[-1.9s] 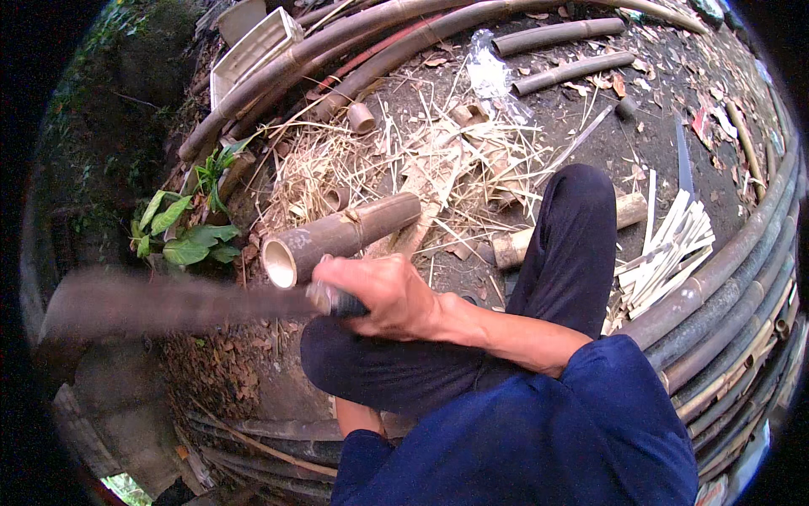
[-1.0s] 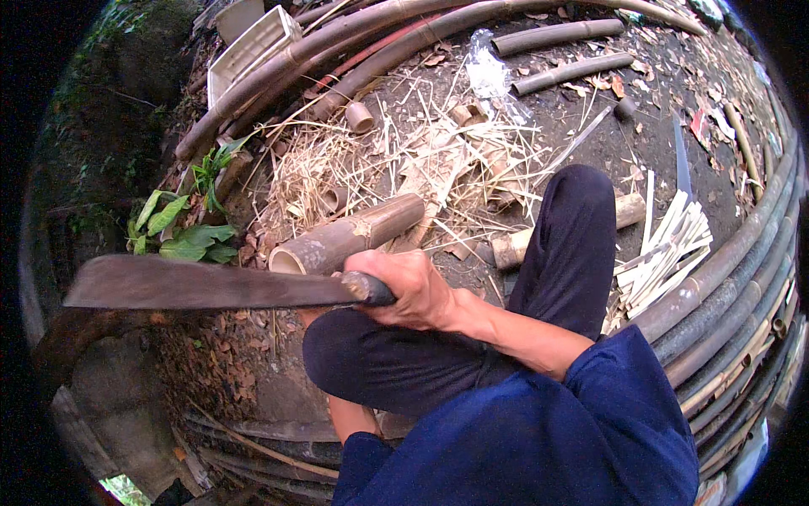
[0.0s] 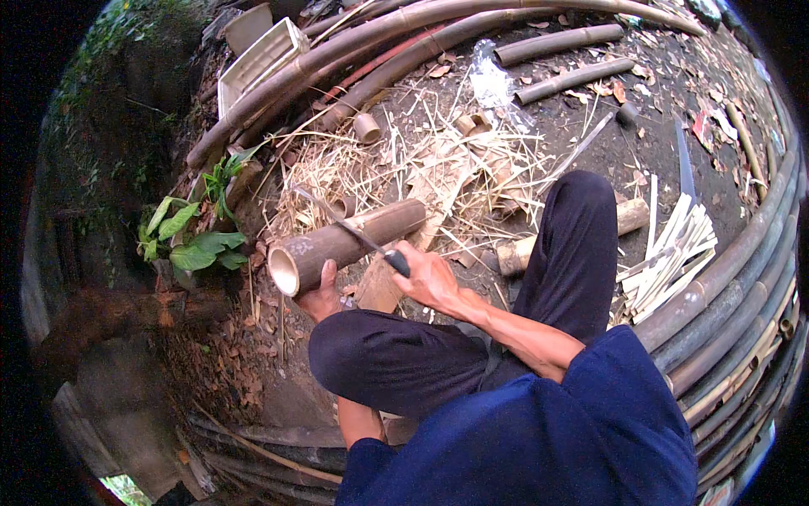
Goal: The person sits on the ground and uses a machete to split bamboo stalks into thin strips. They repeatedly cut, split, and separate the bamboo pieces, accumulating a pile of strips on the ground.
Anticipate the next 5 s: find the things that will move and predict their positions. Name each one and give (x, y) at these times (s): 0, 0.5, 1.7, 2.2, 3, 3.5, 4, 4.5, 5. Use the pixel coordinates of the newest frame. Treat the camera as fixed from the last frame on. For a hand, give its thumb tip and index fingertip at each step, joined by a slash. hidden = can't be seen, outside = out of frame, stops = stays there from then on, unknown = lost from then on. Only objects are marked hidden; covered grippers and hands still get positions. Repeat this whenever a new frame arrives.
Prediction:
machete with black handle: (354, 231) (419, 217) (407, 239) (385, 257) (413, 240) (379, 242) (412, 247) (369, 256) (421, 229)
brown bamboo section: (346, 243) (339, 244) (340, 268) (342, 271) (354, 264) (346, 267) (352, 264) (360, 270) (349, 265)
left hand: (334, 264)/(304, 260) (356, 241)/(334, 234) (264, 313)/(254, 308) (277, 298)/(253, 303) (313, 290)/(263, 278) (288, 289)/(260, 282) (303, 298)/(263, 289) (323, 307)/(272, 292) (305, 292)/(272, 278)
right hand: (392, 277)/(390, 254) (439, 259)/(445, 248) (431, 276)/(438, 262) (410, 283)/(409, 264) (422, 271)/(425, 254) (412, 278)/(412, 257) (423, 268)/(426, 251) (418, 281)/(415, 258) (437, 261)/(442, 245)

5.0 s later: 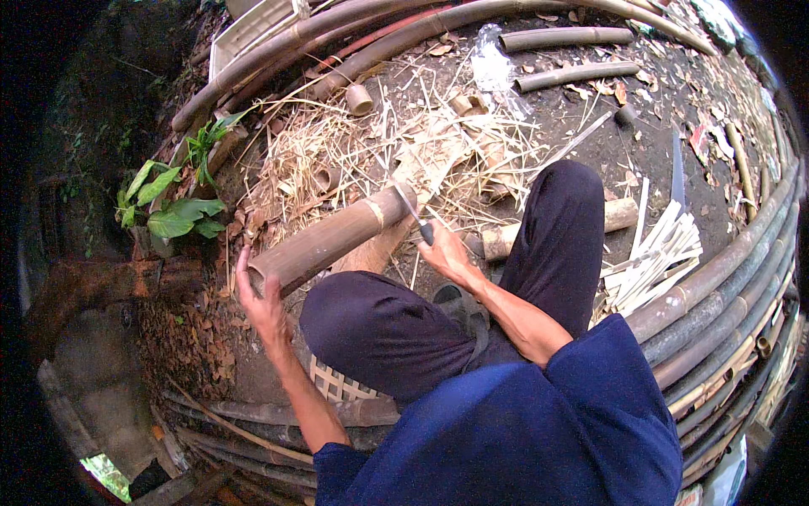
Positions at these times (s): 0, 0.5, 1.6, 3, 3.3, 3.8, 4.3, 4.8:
machete with black handle: (408, 206) (377, 230) (347, 220) (389, 223) (410, 200) (404, 208) (427, 197) (428, 189)
brown bamboo section: (334, 237) (339, 242) (342, 231) (342, 234) (348, 232) (343, 234) (351, 232) (326, 208)
left hand: (285, 263)/(252, 246) (302, 276)/(259, 255) (309, 267)/(285, 254) (313, 264)/(263, 237) (331, 279)/(278, 239) (314, 271)/(257, 250) (329, 279)/(280, 241) (326, 222)/(243, 215)
right hand: (423, 240)/(428, 224) (399, 258)/(400, 237) (401, 251)/(404, 228) (416, 241)/(418, 225) (426, 236)/(429, 214) (417, 238)/(419, 218) (439, 224)/(443, 208) (446, 227)/(456, 221)

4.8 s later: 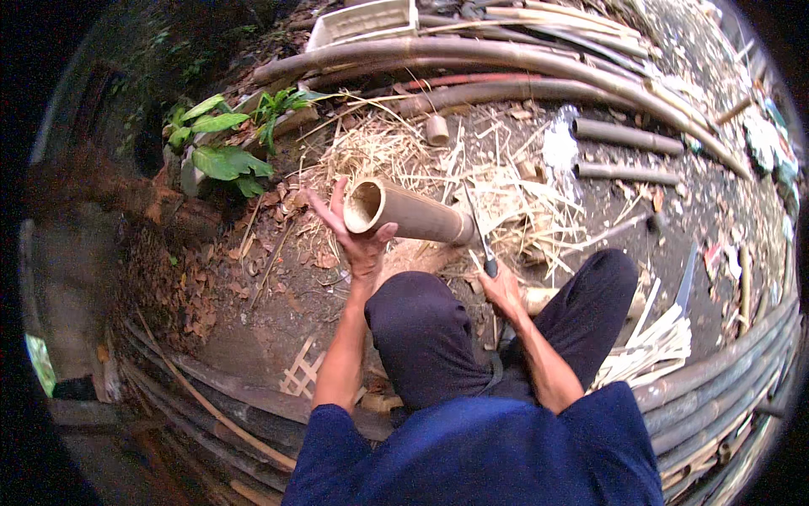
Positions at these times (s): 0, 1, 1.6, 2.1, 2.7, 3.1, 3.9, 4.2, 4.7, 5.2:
machete with black handle: (479, 231) (495, 170) (487, 170) (475, 167) (428, 142) (430, 146) (453, 161) (461, 163) (456, 163) (454, 165)
brown bamboo section: (407, 213) (431, 196) (436, 200) (431, 192) (433, 182) (432, 187) (445, 189) (450, 193) (441, 191) (435, 192)
left hand: (406, 225)/(320, 186) (450, 203)/(415, 160) (455, 212)/(423, 165) (450, 203)/(419, 160) (455, 207)/(427, 171) (454, 208)/(422, 177) (457, 216)/(432, 176) (460, 219)/(436, 174) (431, 217)/(424, 178) (473, 81)/(484, 54)
right hand: (484, 271)/(492, 268) (503, 246)/(510, 234) (500, 246)/(506, 229) (497, 244)/(497, 228) (454, 214)/(462, 194) (453, 213)/(464, 199) (485, 227)/(491, 219) (492, 235)/(496, 223) (493, 227)/(499, 224) (497, 226)/(501, 221)

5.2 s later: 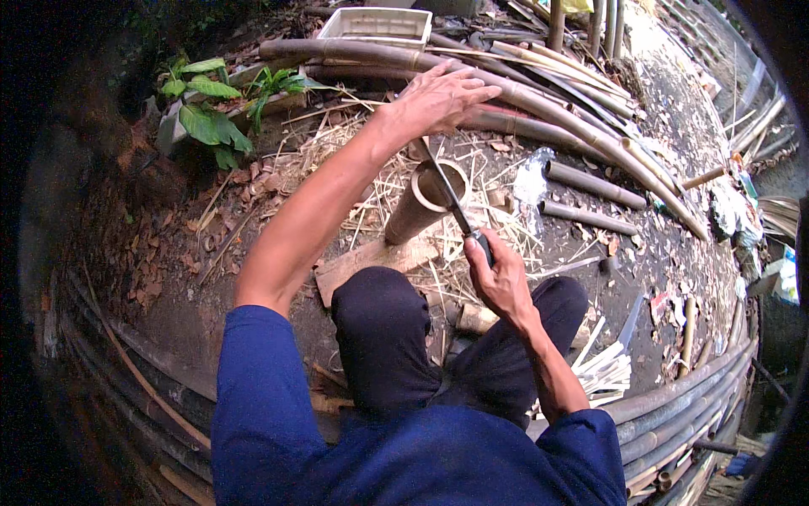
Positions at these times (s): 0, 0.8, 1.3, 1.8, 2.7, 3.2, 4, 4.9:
machete with black handle: (444, 181) (449, 112) (410, 153) (386, 180) (348, 197) (388, 199) (354, 210) (295, 251)
brown bamboo section: (421, 202) (409, 144) (378, 143) (382, 170) (362, 203) (399, 206) (361, 213) (347, 233)
thick pale bamboo log: (478, 319) (478, 319) (478, 319) (503, 331) (524, 341) (630, 214) (575, 153) (432, 246)
left hand: (478, 111)/(494, 90) (393, 47)/(403, 36) (337, 28)/(348, 14) (280, 141)/(271, 141) (327, 252)/(315, 251) (349, 246)/(338, 243) (306, 257)/(299, 249) (300, 256)/(289, 239)
right hand: (473, 243)/(475, 240) (496, 197)/(492, 211) (451, 185)/(448, 198) (399, 200)/(399, 214) (546, 346)/(542, 324) (612, 254)/(650, 228) (546, 89)/(588, 25) (446, 288)/(463, 237)

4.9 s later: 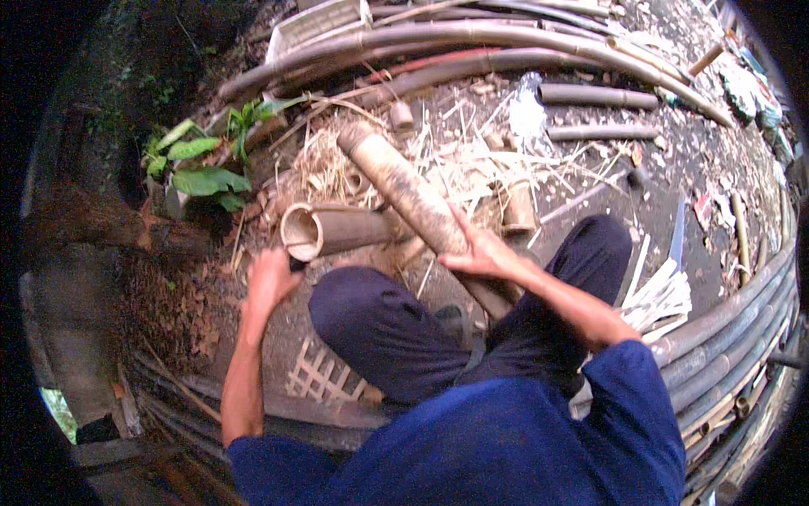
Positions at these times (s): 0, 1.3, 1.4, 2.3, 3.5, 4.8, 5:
machete with black handle: (301, 262) (399, 222) (392, 222) (402, 217) (484, 216) (442, 222) (439, 255)
brown bamboo section: (344, 228) (369, 166) (356, 172) (348, 180) (281, 222) (349, 178) (352, 174)
thick pale bamboo log: (423, 213) (339, 241) stops
split bamboo half: hidden hidden hidden (360, 150) (387, 139) stops
left hand: (306, 265)/(292, 253) (383, 239)/(379, 238) (353, 201)/(331, 183) (327, 145)/(306, 144) (244, 207)/(215, 198) (313, 161)/(309, 149) (309, 155)/(303, 135)
right hand: (448, 251)/(452, 192) (404, 232)/(402, 231) (400, 231)/(398, 230) (414, 241)/(417, 234) (469, 240)/(480, 240) (438, 278)/(443, 260) (459, 293)/(468, 290)

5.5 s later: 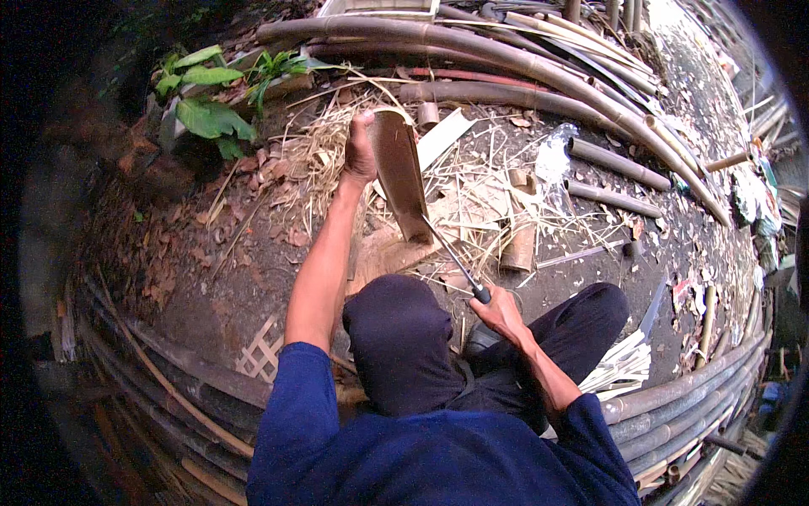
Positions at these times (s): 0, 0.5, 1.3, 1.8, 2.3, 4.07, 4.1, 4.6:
machete with black handle: (455, 259) (449, 260) (444, 247) (457, 239) (452, 247) (549, 188) (529, 208) (478, 161)
brown bamboo section: (401, 175) (384, 174) (396, 176) (389, 173) (407, 183) (433, 185) stops
left hand: (360, 112)/(395, 121) (334, 117)/(361, 115) (354, 112)/(363, 110) (340, 121)/(339, 106) (406, 169)/(386, 117) (444, 174)/(403, 128) (450, 168)/(407, 127) (436, 178)/(430, 159)
right hand: (472, 294)/(479, 289) (473, 309)/(480, 305) (464, 294)/(468, 282) (461, 290)/(466, 291) (454, 288)/(464, 282) (556, 231)/(538, 239) (536, 247)/(525, 257) (501, 237)/(495, 217)

